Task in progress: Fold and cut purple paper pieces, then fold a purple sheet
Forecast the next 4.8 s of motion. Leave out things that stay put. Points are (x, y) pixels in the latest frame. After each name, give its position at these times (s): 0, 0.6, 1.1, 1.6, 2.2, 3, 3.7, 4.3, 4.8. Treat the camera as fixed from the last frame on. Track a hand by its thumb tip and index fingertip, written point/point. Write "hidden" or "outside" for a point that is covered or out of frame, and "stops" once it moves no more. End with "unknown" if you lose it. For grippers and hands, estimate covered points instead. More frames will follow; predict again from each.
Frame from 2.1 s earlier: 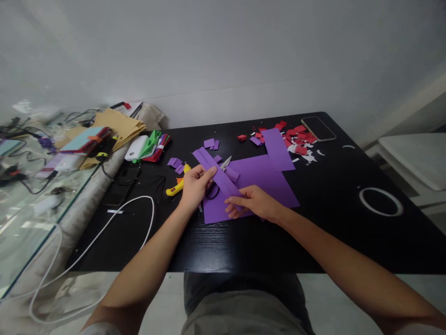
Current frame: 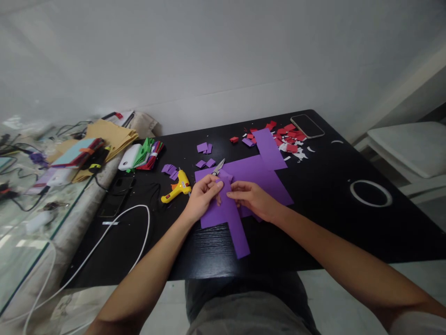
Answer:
purple paper strip: (234, 221) (219, 215) (217, 209) (215, 210) (212, 217) (211, 215) (211, 217) (210, 218) (208, 221)
left hand: (222, 183)/(220, 185) (225, 182)/(222, 192) (225, 180)/(231, 192) (227, 180)/(235, 195) (234, 189)/(232, 198) (237, 192)/(227, 199) (235, 190)/(229, 199) (232, 187)/(227, 195) (230, 186)/(225, 195)
right hand: (225, 196)/(228, 192) (231, 185)/(236, 183) (234, 182)/(237, 181) (231, 185)/(236, 182) (230, 186)/(234, 185) (232, 181)/(233, 183) (230, 183)/(230, 186) (229, 189)/(229, 187) (228, 192)/(228, 186)

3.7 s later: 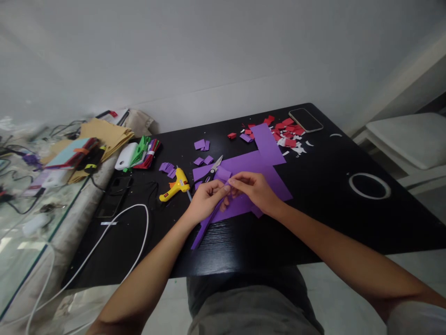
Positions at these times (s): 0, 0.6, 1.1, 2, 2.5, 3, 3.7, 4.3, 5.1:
right hand: (229, 180)/(229, 183) (227, 186)/(228, 183) (226, 189)/(227, 183) (226, 188)/(227, 184) (226, 188)/(227, 185) (225, 188)/(229, 190) (231, 178)/(234, 181) (231, 178)/(232, 182) (229, 182)/(231, 183)

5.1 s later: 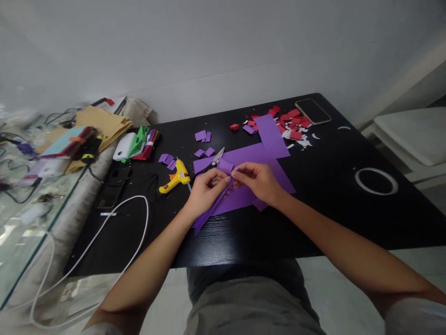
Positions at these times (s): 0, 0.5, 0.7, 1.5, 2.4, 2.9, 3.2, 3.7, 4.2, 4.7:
purple paper strip: (213, 204) (212, 204) (212, 204) (212, 204) (226, 184) (225, 186) (223, 188) stops
right hand: (231, 174)/(232, 176) (232, 172)/(233, 175) (231, 173)/(233, 175) (230, 174)/(233, 175) (240, 158)/(242, 164) (227, 175)/(233, 181) (228, 174)/(233, 182) (229, 173)/(233, 182) (233, 167)/(239, 176) (232, 167)/(239, 176)

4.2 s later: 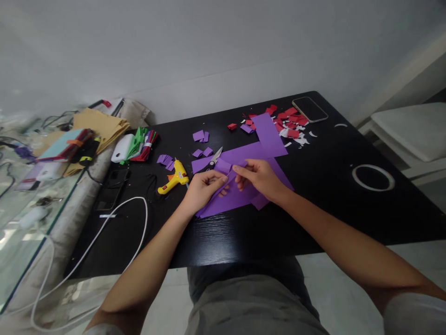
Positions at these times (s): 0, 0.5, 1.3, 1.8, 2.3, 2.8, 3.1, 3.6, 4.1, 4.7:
purple paper strip: (222, 188) (220, 189) (226, 181) (220, 159) (245, 198) (249, 198) (250, 194) (252, 196) (252, 196) (250, 213)
left hand: (231, 179)/(228, 182) (232, 179)/(227, 184) (230, 178)/(226, 183) (197, 157)/(193, 162) (228, 176)/(222, 181) (226, 173)/(221, 181) (226, 173)/(222, 182) (227, 175)/(222, 182) (227, 175)/(222, 182) (233, 182)/(225, 187)
right hand: (230, 167)/(237, 176) (230, 166)/(237, 175) (238, 157)/(244, 168) (245, 152)/(249, 159) (226, 181)/(225, 189) (224, 181)/(228, 189) (227, 174)/(229, 189) (226, 178)/(229, 189) (226, 178)/(227, 188) (227, 175)/(231, 182)

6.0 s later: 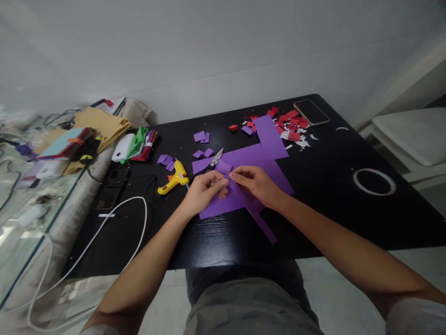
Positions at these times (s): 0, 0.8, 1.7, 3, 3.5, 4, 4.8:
purple paper strip: (253, 209) (254, 214) (253, 203) (248, 202) (244, 198) (241, 195) (236, 194)
left hand: (232, 181)/(226, 187) (234, 184)/(228, 191) (229, 178)/(223, 185) (225, 174)/(221, 181) (229, 177)/(224, 181) stops
right hand: (229, 175)/(231, 182) (230, 176)/(231, 181) (226, 177)/(231, 185) (223, 180)/(225, 192) (223, 183)/(226, 194) (224, 184)/(229, 199) (224, 185)/(226, 199)

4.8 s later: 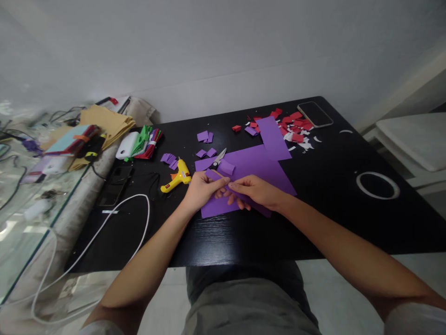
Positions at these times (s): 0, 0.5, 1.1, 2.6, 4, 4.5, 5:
purple paper strip: (238, 194) (232, 187) (230, 185) (225, 182) (226, 182) (226, 182) (221, 177)
left hand: (232, 179)/(226, 187) (230, 177)/(224, 187) (230, 178)/(224, 188) (214, 167)/(210, 175) (229, 177)/(224, 185) (229, 179)/(223, 187) (202, 157)/(201, 166)

